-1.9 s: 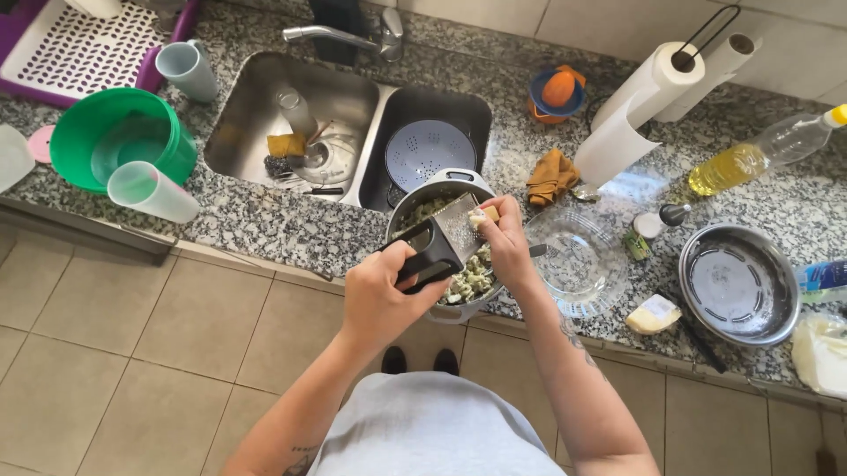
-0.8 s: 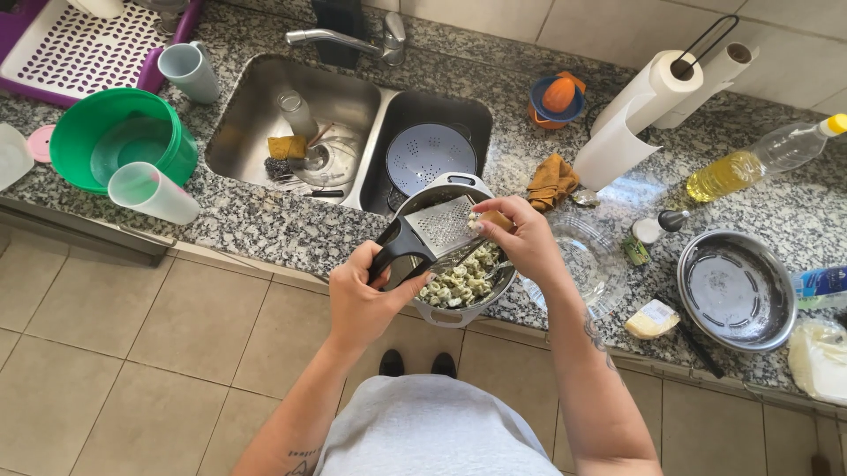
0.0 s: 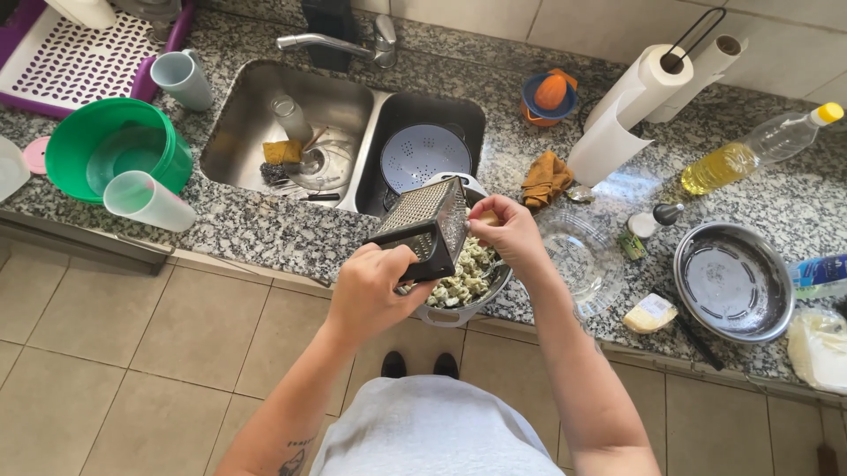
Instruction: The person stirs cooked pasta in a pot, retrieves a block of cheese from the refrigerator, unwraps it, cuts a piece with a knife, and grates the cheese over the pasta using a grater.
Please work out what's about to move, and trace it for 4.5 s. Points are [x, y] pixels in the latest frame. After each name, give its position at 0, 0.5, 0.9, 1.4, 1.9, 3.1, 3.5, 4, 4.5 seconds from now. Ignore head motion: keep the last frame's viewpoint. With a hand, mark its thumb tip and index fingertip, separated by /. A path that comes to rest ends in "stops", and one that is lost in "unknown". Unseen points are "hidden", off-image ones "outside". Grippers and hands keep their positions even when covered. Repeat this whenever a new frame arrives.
metal box grater with black handle: [425, 231] [418, 231] [424, 237] [430, 246] [437, 247] [432, 246] [426, 245] [419, 244] [427, 249]
small piece of cheese: [484, 218] [508, 226] [500, 233] [473, 222] [476, 224] [474, 216] [449, 235] [449, 223] [464, 218]
right hand: [465, 227]/[470, 215] [487, 238]/[499, 223] [488, 237]/[493, 224] [466, 229]/[475, 206] [482, 209]/[475, 207] [474, 221]/[475, 220] [449, 227]/[451, 232] [451, 224]/[453, 217] [461, 218]/[462, 215]

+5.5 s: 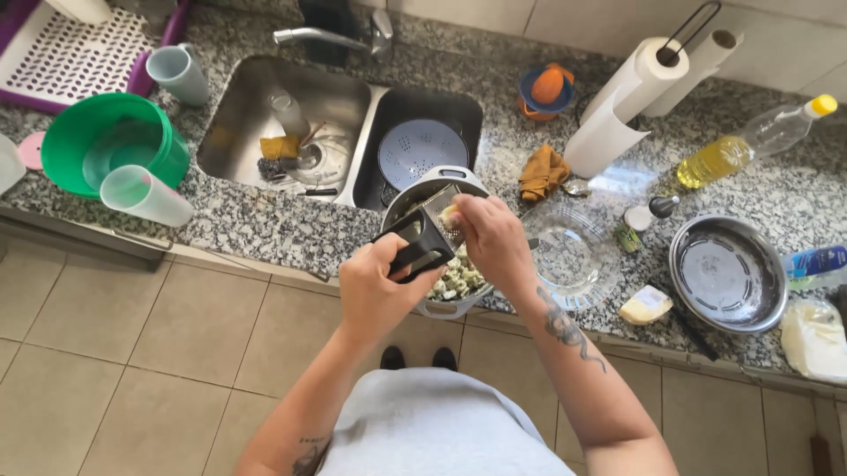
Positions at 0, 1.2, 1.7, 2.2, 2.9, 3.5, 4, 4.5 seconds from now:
left hand: [448, 273]/[410, 272] [439, 264]/[404, 277] [437, 268]/[401, 279] [436, 276]/[399, 287] [440, 274]/[404, 285] [438, 275]/[405, 286] [440, 264]/[404, 277] [441, 265]/[406, 277]
right hand: [452, 219]/[452, 213] [447, 219]/[448, 218] [452, 214]/[455, 217] [461, 213]/[465, 211] [457, 214]/[459, 197] [453, 208]/[454, 197] [438, 215]/[437, 205] [453, 201]/[448, 194]

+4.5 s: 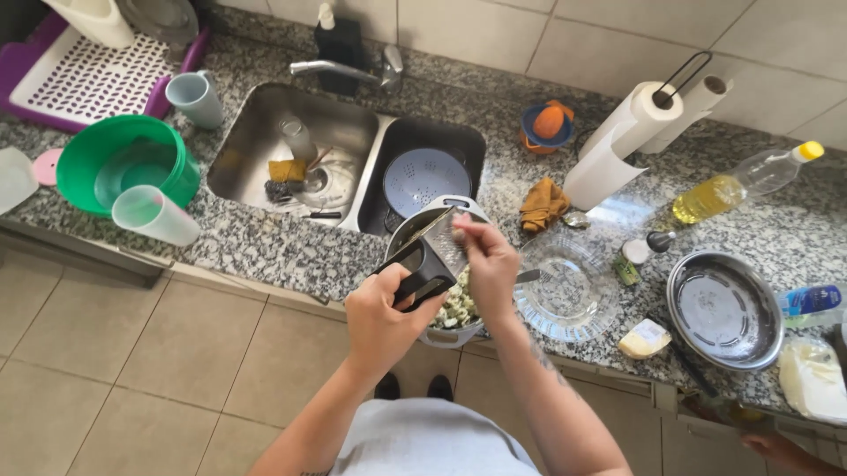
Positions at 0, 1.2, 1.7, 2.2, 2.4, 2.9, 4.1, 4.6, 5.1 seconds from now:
small piece of cheese: hidden [461, 230] [458, 245] [466, 230] [469, 226] [454, 243] [474, 230] [485, 221] [496, 248]
left hand: [446, 293]/[412, 304] [453, 288]/[418, 300] [453, 287]/[420, 296] [455, 297]/[424, 307] [456, 298]/[425, 309] [448, 290]/[417, 307] [454, 309]/[422, 327] [452, 305]/[418, 322] [441, 307]/[424, 301]
right hand: [460, 231]/[455, 224] [456, 227]/[465, 220] [452, 236]/[463, 223] [459, 226]/[479, 213] [463, 220]/[483, 210] [447, 237]/[464, 227] [467, 224]/[486, 221] [484, 231]/[497, 210] [498, 242]/[503, 227]

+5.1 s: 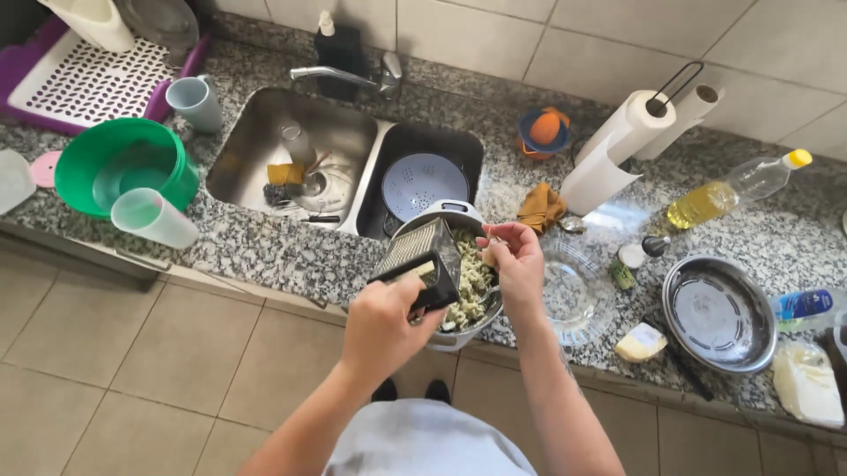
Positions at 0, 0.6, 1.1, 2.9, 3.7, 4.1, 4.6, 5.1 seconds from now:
metal box grater with black handle: [420, 263] [406, 273] [426, 282] [396, 261] [420, 257] [454, 87] stops
small piece of cheese: [490, 254] [495, 240] [492, 233] hidden hidden hidden hidden hidden
left hand: [436, 313]/[419, 307] [412, 314]/[378, 315] [431, 323]/[398, 315] [388, 303]/[351, 302] [412, 272]/[376, 271] [457, 96]/[436, 74] [469, 76]/[468, 43] [396, 197]/[396, 160]
right hand: [492, 248]/[497, 233] [493, 246]/[496, 233] [490, 240]/[505, 228] [521, 389]/[519, 405] [578, 308]/[583, 293] [591, 314]/[594, 309] [564, 337]/[577, 326] [491, 297]/[501, 292]

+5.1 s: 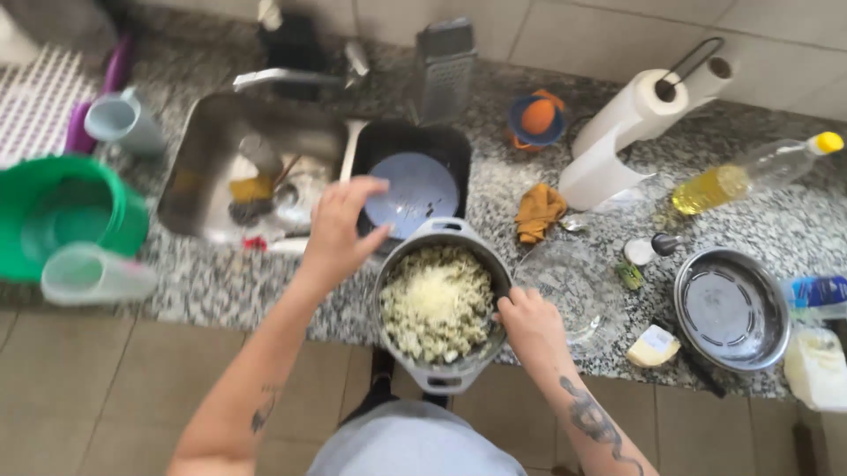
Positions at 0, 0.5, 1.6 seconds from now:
metal spoon: [495, 317] [444, 309] [464, 294]
left hand: [387, 231]/[384, 191] [326, 410]/[321, 392] [347, 422]/[350, 403]
right hand: [500, 323]/[510, 317] [492, 309]/[466, 299] [501, 321]/[486, 304]

